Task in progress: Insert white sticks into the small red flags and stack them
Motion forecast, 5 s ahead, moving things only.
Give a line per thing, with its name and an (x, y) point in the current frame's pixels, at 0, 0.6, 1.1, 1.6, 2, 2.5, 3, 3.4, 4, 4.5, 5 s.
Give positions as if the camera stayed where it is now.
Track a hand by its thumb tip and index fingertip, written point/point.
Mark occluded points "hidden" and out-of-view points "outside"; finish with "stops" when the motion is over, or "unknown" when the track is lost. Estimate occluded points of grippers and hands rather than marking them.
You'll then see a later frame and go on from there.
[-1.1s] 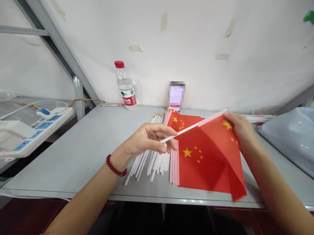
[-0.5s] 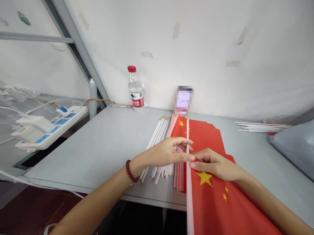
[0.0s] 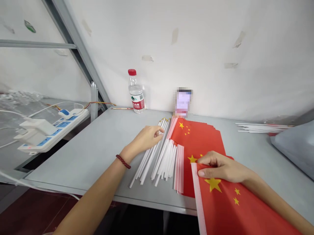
small red flag: (235, 202) (234, 195) (216, 177) (214, 175) (219, 179) (220, 175) (216, 177) (217, 177) (216, 173) (218, 175) (218, 177)
left hand: (161, 134)/(163, 134) (195, 158)/(191, 162) (170, 138)/(160, 144) (168, 144)/(161, 147) (170, 140)/(164, 145) stops
right hand: (200, 175)/(218, 170) (196, 156)/(212, 160) (210, 156)/(214, 160) (205, 152)/(206, 157) (206, 156)/(209, 161) (213, 153)/(216, 159) (207, 152)/(202, 153) (204, 156)/(201, 153) (202, 156)/(212, 154) (204, 157)/(206, 157) (203, 158)/(202, 155)

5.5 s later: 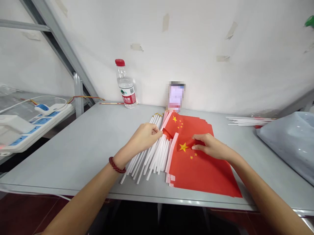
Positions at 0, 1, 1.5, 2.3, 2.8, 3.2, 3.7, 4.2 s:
small red flag: (189, 127) (197, 130) (216, 130) (229, 136) (227, 139) (226, 157) (223, 155) (219, 182)
white stick with gold tip: (161, 129) (188, 120) (213, 117) (203, 115) (200, 120) (194, 139) (194, 132) (190, 146)
left hand: (161, 133)/(157, 139) (171, 131)/(169, 134) (173, 131)/(171, 138) (177, 136)/(176, 138) (167, 125)/(174, 124) (174, 141)/(176, 136) (176, 162)/(184, 150) (180, 188)/(198, 144)
right hand: (194, 146)/(199, 149) (201, 126)/(205, 113) (253, 107)/(251, 112) (244, 108)/(241, 113) (234, 111)/(231, 115) (212, 122)/(212, 128) (214, 118)/(215, 127) (194, 140)/(196, 146)

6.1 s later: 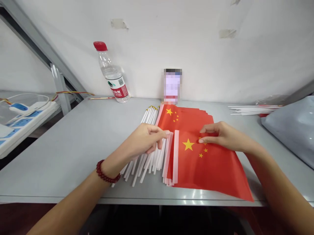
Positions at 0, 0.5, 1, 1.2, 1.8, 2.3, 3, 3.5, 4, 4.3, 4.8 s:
small red flag: (211, 162) (211, 177) stops
small red flag: (187, 120) (187, 120) (186, 122) (188, 121) (185, 116) (186, 118) (198, 128) (241, 119) (220, 158) (234, 198) (259, 219)
white stick with gold tip: hidden hidden (155, 129) (157, 123) (157, 123) (159, 124) (183, 128) (212, 108) (191, 128) (187, 147) (133, 130)
left hand: (168, 133)/(160, 144) (155, 133)/(144, 140) (158, 128)/(150, 135) (160, 125)/(153, 131) (159, 125)/(156, 130) (160, 126)/(156, 130) (169, 135)/(168, 139) (165, 131)/(168, 132) (166, 170)/(181, 137) (178, 180)/(187, 132) (142, 120)/(146, 119)
right hand: (198, 141)/(204, 144) (195, 137)/(195, 137) (194, 138)/(192, 137) (197, 138)/(195, 137) (191, 133)/(191, 135) (191, 135)/(191, 138) (213, 109)/(210, 109) (266, 88)/(259, 92) (211, 115)/(211, 123) (189, 146)/(195, 152) (201, 174)/(207, 172)

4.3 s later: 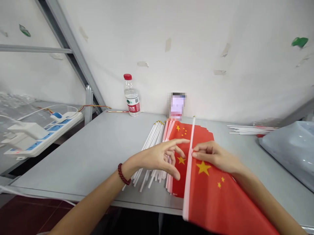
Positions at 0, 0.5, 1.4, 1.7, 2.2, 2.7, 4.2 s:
small red flag: (226, 196) (244, 211) (205, 171) (212, 178) (210, 177) (204, 176) (204, 176)
small red flag: (189, 133) (189, 133) (189, 133) (189, 133) (189, 133) (191, 136) (239, 150)
white stick with gold tip: (190, 157) (146, 140) hidden hidden hidden hidden hidden
white stick with gold tip: hidden hidden hidden hidden (166, 144) (168, 139) (208, 130)
left hand: (183, 182)/(191, 144) (154, 132)/(157, 131) (172, 140)/(165, 149) (166, 143)/(160, 149) (165, 149)/(159, 152) (168, 141)/(164, 145) (178, 144)/(176, 139)
right hand: (192, 156)/(198, 163) (202, 181)/(208, 181) (203, 156)/(212, 158) (207, 162)/(217, 163) (208, 163)/(217, 164) (201, 154)/(203, 153) (238, 121)/(237, 124)

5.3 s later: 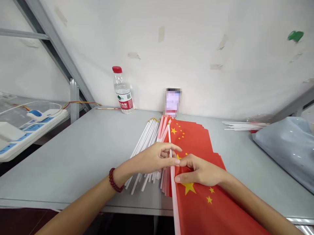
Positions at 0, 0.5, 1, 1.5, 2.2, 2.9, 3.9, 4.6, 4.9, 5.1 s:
small red flag: (218, 199) (236, 213) (222, 201) (206, 177) (203, 177) stops
small red flag: (191, 136) (191, 136) (191, 136) (191, 136) (191, 138) (194, 134) (214, 164) (225, 161) (207, 178) (218, 201)
white stick with gold tip: (171, 160) (143, 145) hidden hidden hidden hidden hidden hidden hidden hidden
white stick with gold tip: hidden hidden hidden (161, 146) (162, 143) (184, 140) (193, 144) (193, 143) (190, 141) (181, 149)
left hand: (180, 160)/(181, 149) (150, 135)/(152, 138) (180, 162)/(166, 170) (160, 150)/(147, 155) (160, 148)/(154, 153) (174, 149)/(168, 152) (177, 164)/(178, 162) (169, 175)/(169, 162) (182, 186)/(185, 147) (187, 190)/(192, 151)
right hand: (176, 180)/(191, 179) (186, 191)/(202, 176) (181, 156)/(187, 161) (191, 150)/(196, 154) (187, 150)/(191, 152) (199, 131)/(204, 118) (208, 125)/(211, 134) (213, 122)/(220, 132) (193, 136)/(195, 146) (185, 161)/(196, 167)

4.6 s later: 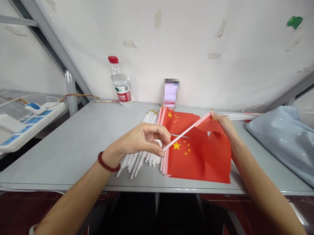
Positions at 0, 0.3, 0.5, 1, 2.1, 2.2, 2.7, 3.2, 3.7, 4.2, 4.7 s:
small red flag: (216, 144) (200, 160) (208, 176) (210, 181) (195, 155) (196, 155) (199, 159) stops
small red flag: (181, 121) (181, 121) (181, 121) (181, 121) (181, 121) (181, 121) (181, 121) (187, 124) (202, 128) (204, 160) (222, 191)
white stick with gold tip: (188, 130) (186, 129) (177, 136) (143, 127) hidden hidden hidden hidden hidden hidden hidden
white stick with gold tip: hidden hidden hidden hidden hidden hidden hidden (161, 129) (196, 120) (179, 133) (175, 143)
left hand: (166, 156)/(167, 146) (178, 167)/(181, 134) (182, 169)/(187, 138) (147, 122)/(150, 122) (171, 137)/(162, 145) (167, 136)/(160, 141) (161, 137)/(156, 141) (161, 133)/(159, 137) (174, 136)/(174, 134) (177, 143)/(173, 135) (177, 138)/(179, 136)
right hand: (208, 112)/(214, 121) (188, 125)/(191, 134) (181, 146)/(191, 152) (183, 157)/(197, 156) (195, 140)/(194, 136) (198, 140)/(196, 138) (197, 143)/(193, 142) (196, 143)/(194, 141) (217, 109)/(214, 112) (189, 126)/(193, 133) (187, 170)/(201, 161)

